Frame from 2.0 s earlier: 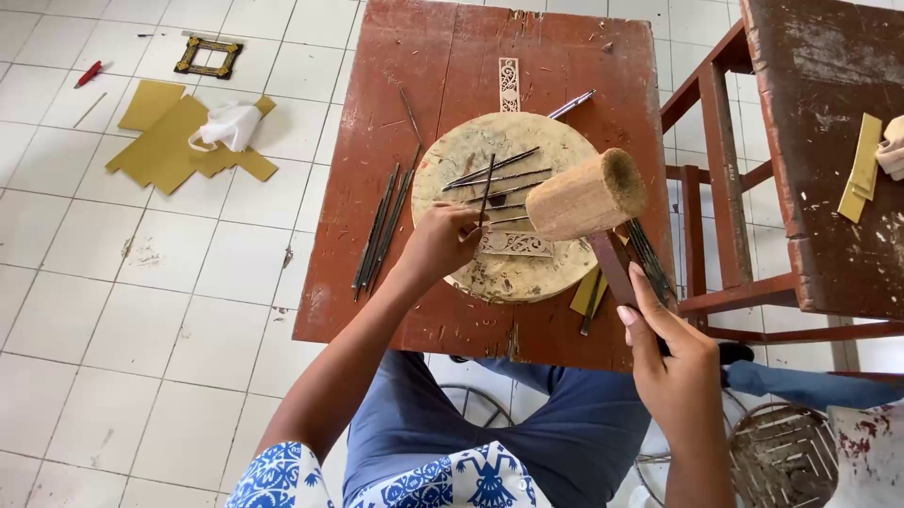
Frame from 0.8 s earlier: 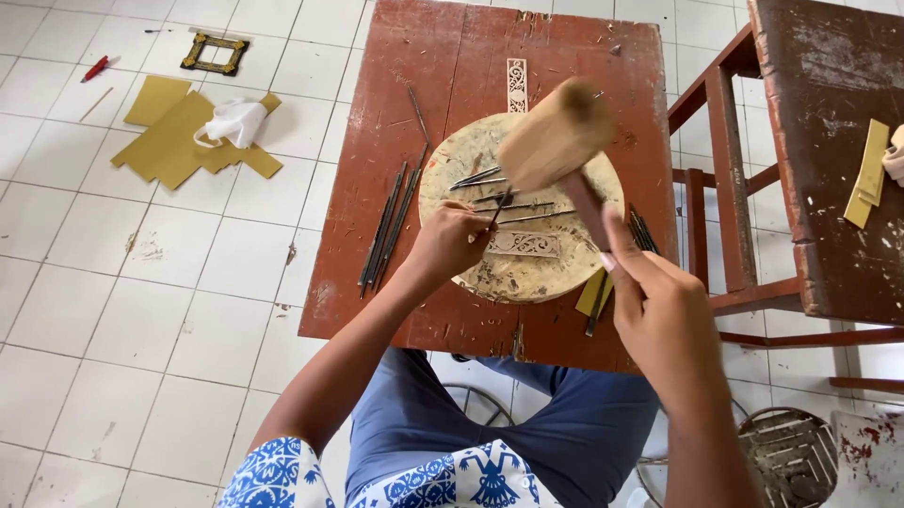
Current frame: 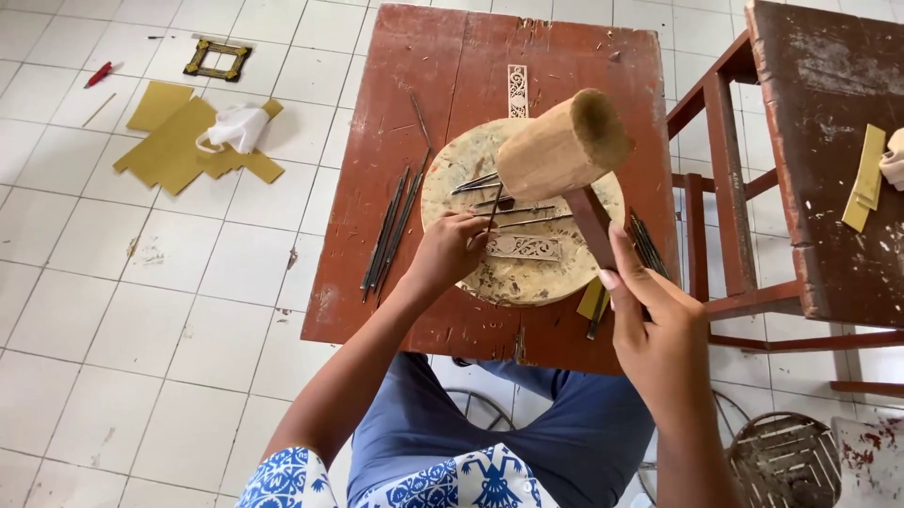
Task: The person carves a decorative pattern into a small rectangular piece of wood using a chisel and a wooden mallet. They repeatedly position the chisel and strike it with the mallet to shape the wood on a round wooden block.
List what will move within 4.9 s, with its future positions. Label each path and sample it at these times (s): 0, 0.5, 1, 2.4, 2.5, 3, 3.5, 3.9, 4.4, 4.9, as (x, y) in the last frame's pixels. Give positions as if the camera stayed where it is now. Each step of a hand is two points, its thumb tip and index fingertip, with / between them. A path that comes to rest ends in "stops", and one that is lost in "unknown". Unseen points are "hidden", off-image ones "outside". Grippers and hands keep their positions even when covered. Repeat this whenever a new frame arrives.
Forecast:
wooden mallet: (566, 157) (592, 190) (637, 222) (641, 245) (641, 245) (637, 245) (627, 238) (527, 176) (517, 148) (579, 162)
thin metal chisel: (494, 209) (454, 251) (520, 211) (475, 189) (473, 187) (477, 193) (481, 199) (482, 216) (482, 218) (460, 188)
left hand: (489, 233)/(494, 226) (471, 247)/(473, 235) (480, 216)/(493, 216) (485, 237)/(482, 233) (484, 238)/(482, 235) (484, 238)/(483, 235) (484, 238)/(481, 241) (478, 245)/(486, 232) (485, 244)/(483, 242) (484, 229)/(476, 233)
right hand: (609, 281)/(618, 230) (622, 305)/(634, 259) (654, 324)/(668, 287) (657, 343)/(673, 307) (657, 341)/(670, 306) (654, 342)/(669, 307) (645, 332)/(658, 297) (601, 268)/(584, 227) (590, 265)/(579, 212) (621, 291)/(632, 240)

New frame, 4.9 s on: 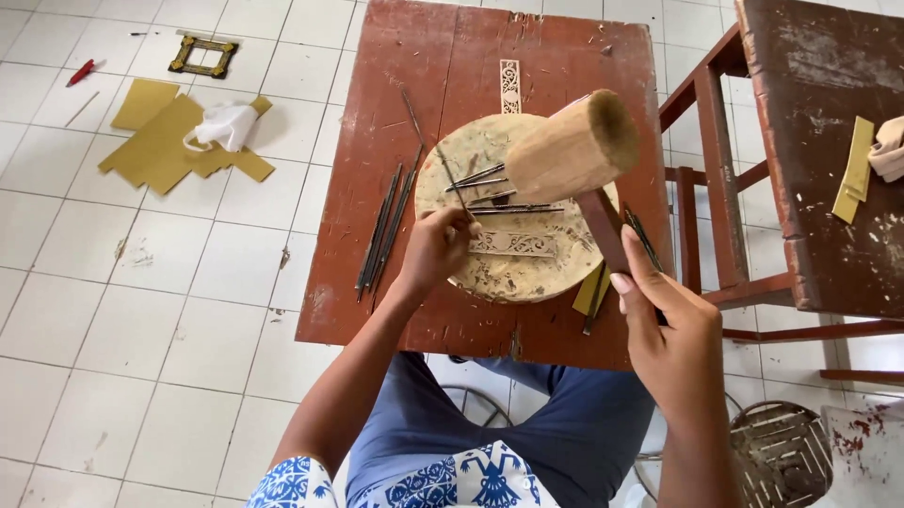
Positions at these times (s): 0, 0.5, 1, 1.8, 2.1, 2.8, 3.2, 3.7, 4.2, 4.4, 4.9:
wooden mallet: (575, 158) (584, 184) (587, 192) (534, 154) (537, 157) (610, 166) (619, 187) (628, 198) (620, 208) (622, 209) (625, 214)
thin metal chisel: (455, 185) (475, 186) (472, 195) (485, 207) (492, 210) (510, 225) (481, 200) (447, 227) (458, 174) (462, 176) (465, 167)
left hand: (480, 226)/(472, 230) (476, 235)/(482, 220) (480, 238)/(481, 233) (480, 237)/(485, 229) (482, 234)/(487, 230) (485, 235)/(496, 237) (478, 239)/(483, 238) (470, 252)/(470, 249) (472, 225)/(468, 227) (474, 226)/(474, 226) (473, 222)/(480, 209)
right hand: (618, 287)/(629, 236) (622, 301)/(634, 252) (624, 302)/(631, 254) (600, 260)/(585, 213) (611, 262)/(591, 215) (645, 288)/(655, 239) (651, 299)/(659, 255) (654, 307)/(665, 264) (650, 309)/(659, 271) stops

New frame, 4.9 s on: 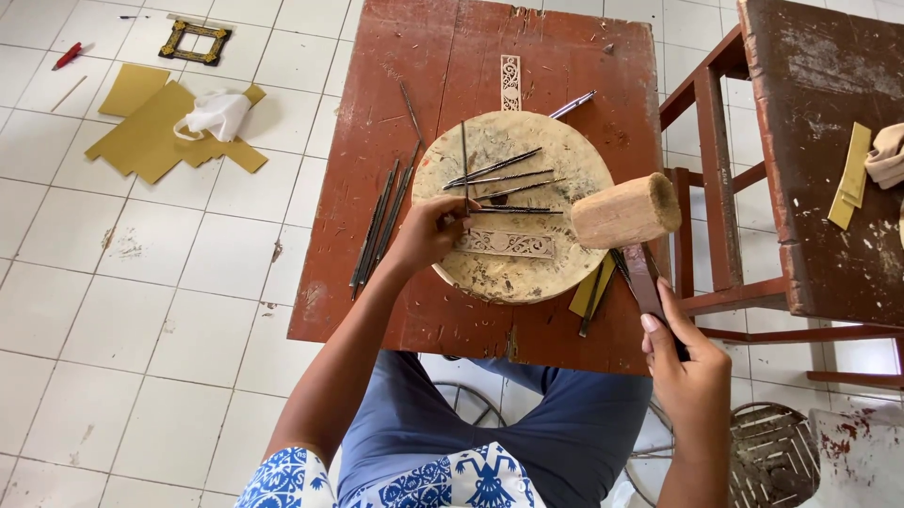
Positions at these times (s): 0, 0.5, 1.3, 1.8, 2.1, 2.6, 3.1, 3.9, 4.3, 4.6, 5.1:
wooden mallet: (627, 220) (631, 232) (648, 249) (647, 254) (649, 257) (648, 260) (648, 263) (638, 265) (633, 265) (635, 266) (629, 195)
thin metal chisel: (465, 167) (497, 169) hidden hidden hidden hidden hidden hidden hidden hidden hidden
thin metal chisel: hidden hidden hidden hidden hidden hidden hidden (475, 172) (476, 174) (478, 177) (491, 186)
bunch of thin metal chisels: (499, 172) (499, 172) (518, 181) (509, 165) (506, 166) (517, 164) (517, 163) (463, 166) stops
left hand: (472, 223)/(479, 210) (483, 218)/(485, 194) (492, 194)/(477, 183) (463, 154)/(465, 155) (469, 154)/(472, 151) (467, 168)/(478, 166) (475, 170)/(483, 172) (478, 224)/(477, 213) (478, 224)/(475, 218) (478, 225)/(475, 220) (466, 221)/(484, 217)
right hand: (649, 323)/(661, 283) (652, 329)/(665, 292) (663, 344)/(676, 309) (662, 349)/(675, 314) (663, 350)/(677, 314) (663, 352)/(678, 316) (662, 354)/(677, 319) (655, 353)/(667, 319) (650, 353)/(663, 321) (650, 355)/(664, 322) (648, 310)/(664, 268)

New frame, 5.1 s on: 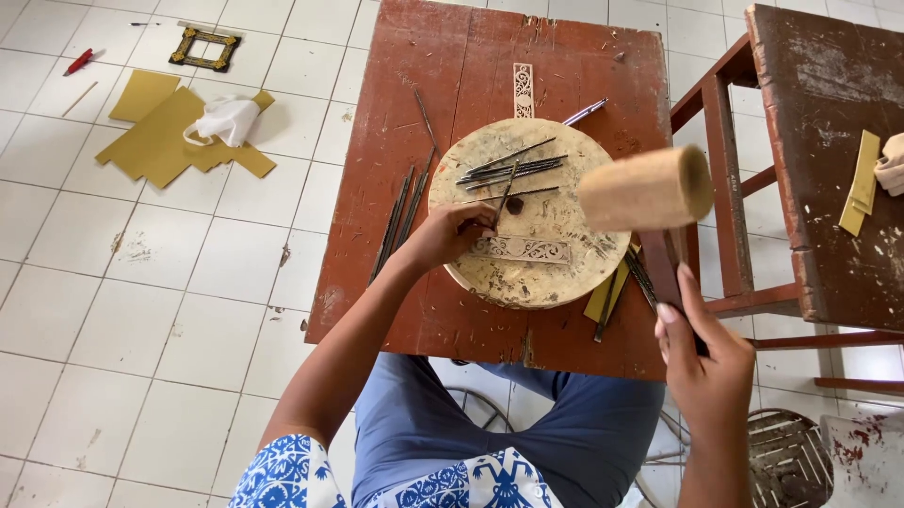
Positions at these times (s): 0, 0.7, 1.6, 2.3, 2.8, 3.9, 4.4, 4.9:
wooden mallet: (647, 202) (548, 151) (621, 175) (603, 169) (595, 151) (605, 186) (588, 159) (567, 174)
thin metal chisel: (506, 192) (501, 209) (499, 191) (502, 192) (512, 205) (498, 192) (504, 196) (505, 219)
right hand: (666, 315)/(682, 274) (625, 255)/(616, 201) (659, 297)/(671, 249) (644, 290)/(653, 241) (641, 282)/(649, 227) (646, 302)/(655, 253) (630, 280)/(640, 230) (634, 288)/(624, 231)

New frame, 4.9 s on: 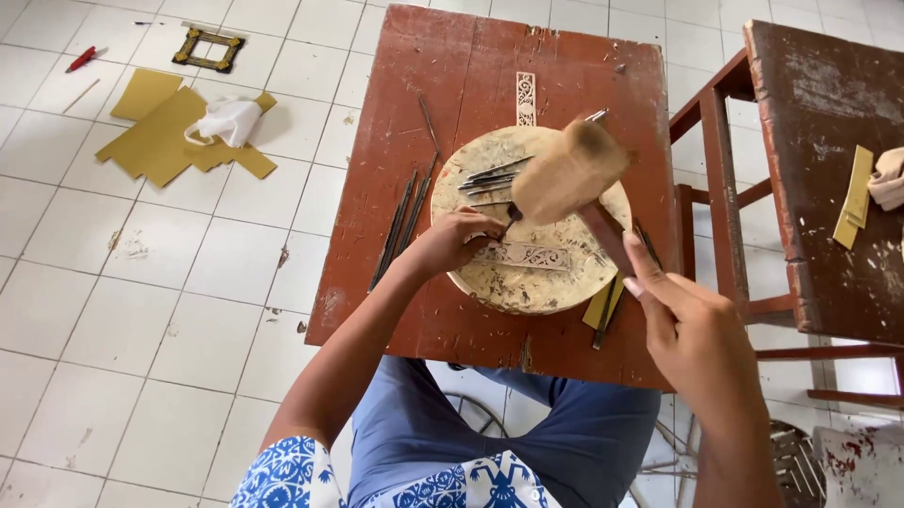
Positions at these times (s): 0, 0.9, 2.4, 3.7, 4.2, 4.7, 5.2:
wooden mallet: (573, 181) (633, 207) (609, 154) (627, 229) (609, 214) (630, 215) (693, 209)
thin metal chisel: (508, 224) (501, 203) (506, 206) (494, 196) stops
right hand: (638, 294)/(629, 237) (665, 317)/(673, 272) (649, 280)/(650, 233) (656, 333)/(664, 290) (644, 326)/(656, 278) (656, 327)/(669, 284) (688, 328)/(717, 282)

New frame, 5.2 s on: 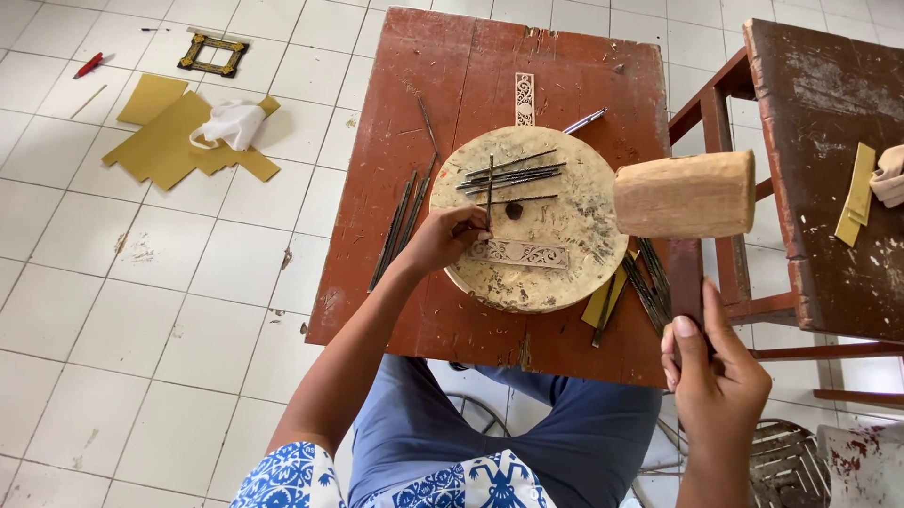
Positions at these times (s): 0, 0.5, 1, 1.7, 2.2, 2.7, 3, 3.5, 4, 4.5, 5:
wooden mallet: (685, 207) (708, 209) (648, 324) (622, 347) (627, 322) (624, 164) (536, 158) (641, 224) (693, 327) (685, 344) (676, 356)
thin metal chisel: (490, 195) (492, 194) (490, 190) (491, 194) (493, 195) (496, 194) (493, 209) (506, 195) (536, 213) stops
thin metal chisel: (514, 200) (514, 200) (514, 200) (514, 200) (514, 200) (514, 200) (514, 200) (514, 200) (514, 200) (514, 200) (481, 159)
left hand: (482, 233)/(489, 226) (488, 235)/(492, 225) (482, 234)/(491, 223) (492, 238)/(491, 232) (492, 235)/(493, 231) (491, 234)/(492, 231) (490, 234)/(494, 227) (492, 231)/(501, 227) (487, 190)/(494, 195) (456, 191)/(471, 188) (472, 200)/(479, 185)
right hand: (681, 326)/(709, 280) (678, 325)/(711, 272) (616, 407)/(617, 386) (600, 421)/(596, 411) (608, 400)/(604, 396) (673, 272)/(681, 247) (601, 247)/(597, 196) (663, 327)/(687, 275) (697, 406)/(719, 376) (688, 421)/(709, 392) (681, 431)/(700, 404)

